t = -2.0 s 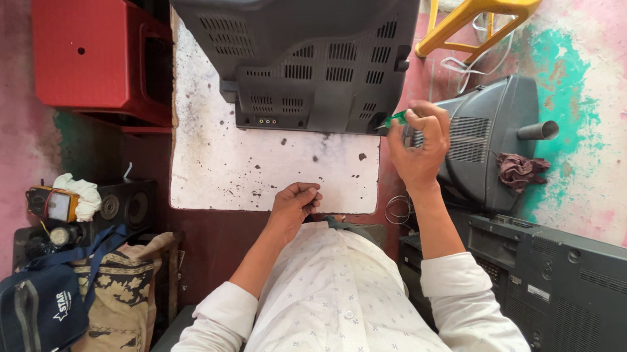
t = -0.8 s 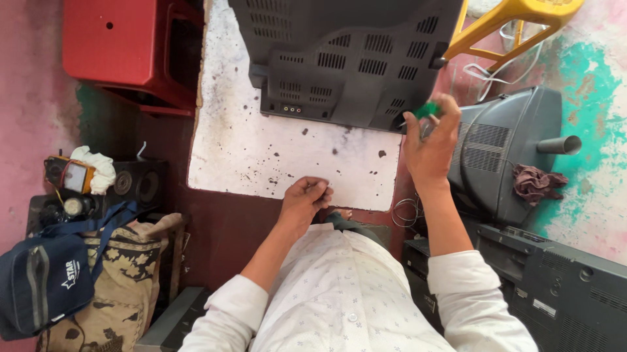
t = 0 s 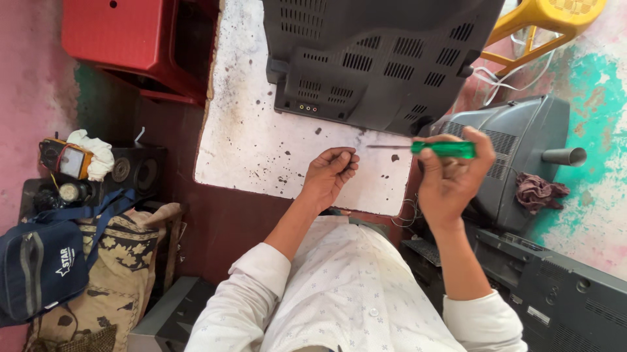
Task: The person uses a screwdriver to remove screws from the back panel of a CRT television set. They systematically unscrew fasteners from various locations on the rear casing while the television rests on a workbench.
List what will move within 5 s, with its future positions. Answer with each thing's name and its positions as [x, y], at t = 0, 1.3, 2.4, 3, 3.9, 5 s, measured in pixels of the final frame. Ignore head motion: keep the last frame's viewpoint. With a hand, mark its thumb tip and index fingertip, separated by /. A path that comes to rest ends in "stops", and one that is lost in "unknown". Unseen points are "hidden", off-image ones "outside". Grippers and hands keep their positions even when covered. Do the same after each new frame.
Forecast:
green-handled screwdriver: [423, 148] [361, 113] [359, 104] [354, 110] [356, 103] [358, 121]
left hand: [346, 153]/[351, 150] [321, 159]/[326, 152] [312, 167]/[317, 159] [311, 171]/[318, 161] [306, 172]/[313, 165] [306, 186]/[314, 175]
right hand: [427, 147]/[464, 133] [367, 117]/[374, 102] [359, 109]/[368, 87] [357, 102]/[368, 78] [346, 103]/[367, 108] [340, 107]/[365, 117]

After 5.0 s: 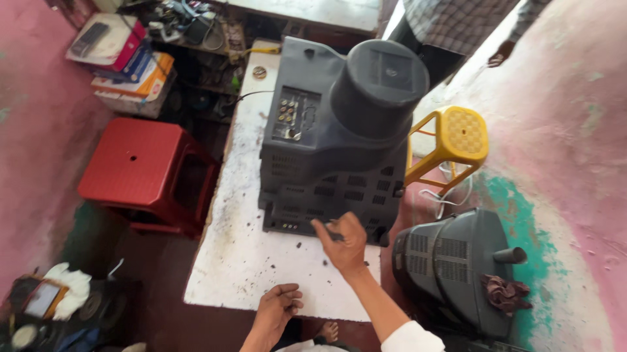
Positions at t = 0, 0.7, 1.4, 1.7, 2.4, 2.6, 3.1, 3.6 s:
left hand: [290, 300]/[296, 288] [282, 304]/[288, 294] [279, 311]/[281, 300] [278, 314]/[281, 302] [275, 317]/[279, 306] [276, 312]/[278, 303] [285, 295]/[287, 294] [284, 294]/[286, 294]

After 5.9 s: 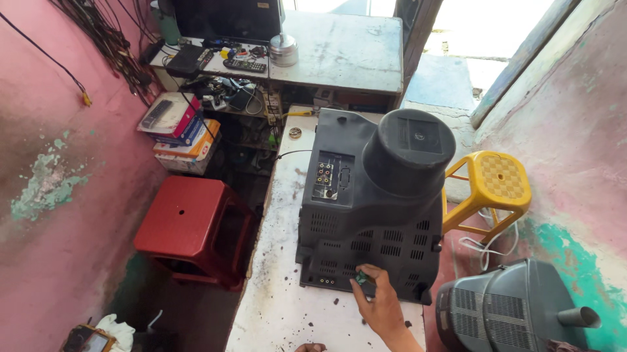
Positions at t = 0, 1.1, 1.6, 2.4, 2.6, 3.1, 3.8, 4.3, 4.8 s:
green-handled screwdriver: [361, 279] [555, 324] [545, 257] [511, 170] [506, 151] [475, 100] [429, 127] stops
left hand: [328, 340]/[331, 341] [476, 337]/[478, 332] [479, 278]/[479, 276] [469, 202]/[468, 200] [469, 184]/[469, 183] [456, 143]/[439, 141] [452, 185]/[445, 173] stops
right hand: [353, 283]/[366, 269] [560, 325]/[591, 303] [548, 254]/[576, 233] [516, 166]/[533, 148] [513, 145]/[525, 128] [479, 100]/[484, 79] [429, 128]/[427, 118] stops

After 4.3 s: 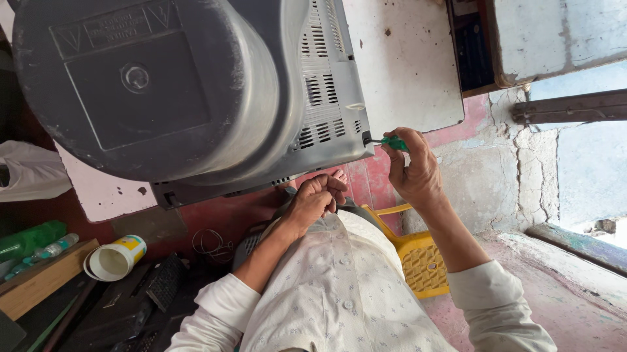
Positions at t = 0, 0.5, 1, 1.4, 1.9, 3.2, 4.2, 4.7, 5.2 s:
green-handled screwdriver: [390, 142] [389, 143] [398, 141] [424, 124] [438, 147] [393, 137] [389, 139] stops
left hand: [329, 200]/[344, 193] [327, 202]/[343, 193] [327, 200]/[342, 193] [317, 204]/[338, 196] [331, 189]/[344, 188] [332, 189]/[335, 188] [321, 193]/[323, 194] [311, 198]/[314, 197] [306, 200]/[309, 199]
right hand: [390, 145]/[398, 129] [388, 145]/[398, 132] [400, 144]/[415, 131] [426, 130]/[460, 119] [441, 154]/[482, 149] [394, 141]/[409, 125] [386, 140]/[410, 141] [390, 135]/[409, 138] [385, 137]/[412, 142]

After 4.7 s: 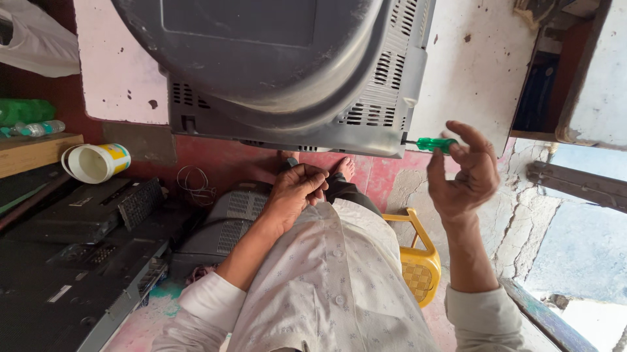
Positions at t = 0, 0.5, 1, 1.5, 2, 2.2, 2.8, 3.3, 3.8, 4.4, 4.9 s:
green-handled screwdriver: [427, 144] [427, 148] [428, 146] [430, 149] [428, 147] [433, 146] [432, 150] [509, 148] [576, 147] [604, 66] [484, 22]
left hand: [323, 177]/[325, 177] [317, 177]/[319, 177] [317, 179]/[320, 180] [322, 179]/[324, 179] [325, 178]/[326, 179] [324, 178]/[326, 179] [327, 181]/[329, 183] [407, 160]/[412, 154] [446, 129]/[453, 122] [459, 120]/[431, 97] [424, 152]/[439, 132]
right hand: [433, 145]/[452, 155] [429, 144]/[455, 160] [432, 149]/[451, 160] [426, 153]/[456, 163] [430, 149]/[451, 158] [429, 148]/[452, 158] [427, 145]/[461, 158] [522, 151]/[603, 146] [608, 153]/outside [596, 76]/outside [479, 35]/outside

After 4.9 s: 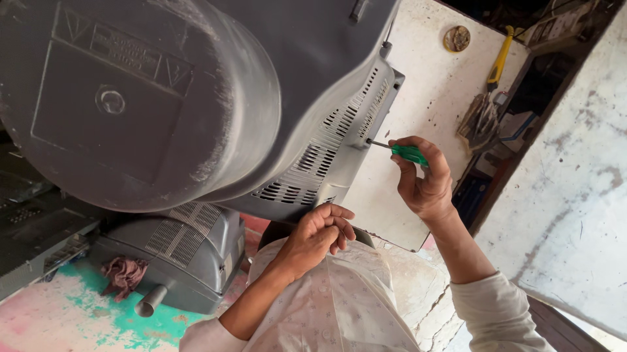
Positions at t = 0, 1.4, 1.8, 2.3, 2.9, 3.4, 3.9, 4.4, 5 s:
green-handled screwdriver: [398, 150] [385, 141] [384, 140] [385, 142] [386, 140] hidden hidden hidden [387, 149]
left hand: [334, 233]/[352, 220] [333, 225]/[349, 217] [311, 229]/[334, 213] [272, 236]/[286, 231] [241, 205]/[221, 210] [245, 207]/[222, 218] [242, 204]/[225, 209] [241, 204]/[225, 206] [253, 201]/[240, 201]
right hand: [398, 155]/[422, 142] [383, 141]/[401, 151] [384, 132]/[402, 150] [379, 134]/[408, 142] [407, 149]/[418, 141] [401, 159]/[392, 149] [378, 164]/[405, 158] [392, 157]/[411, 149] [394, 160]/[400, 141]

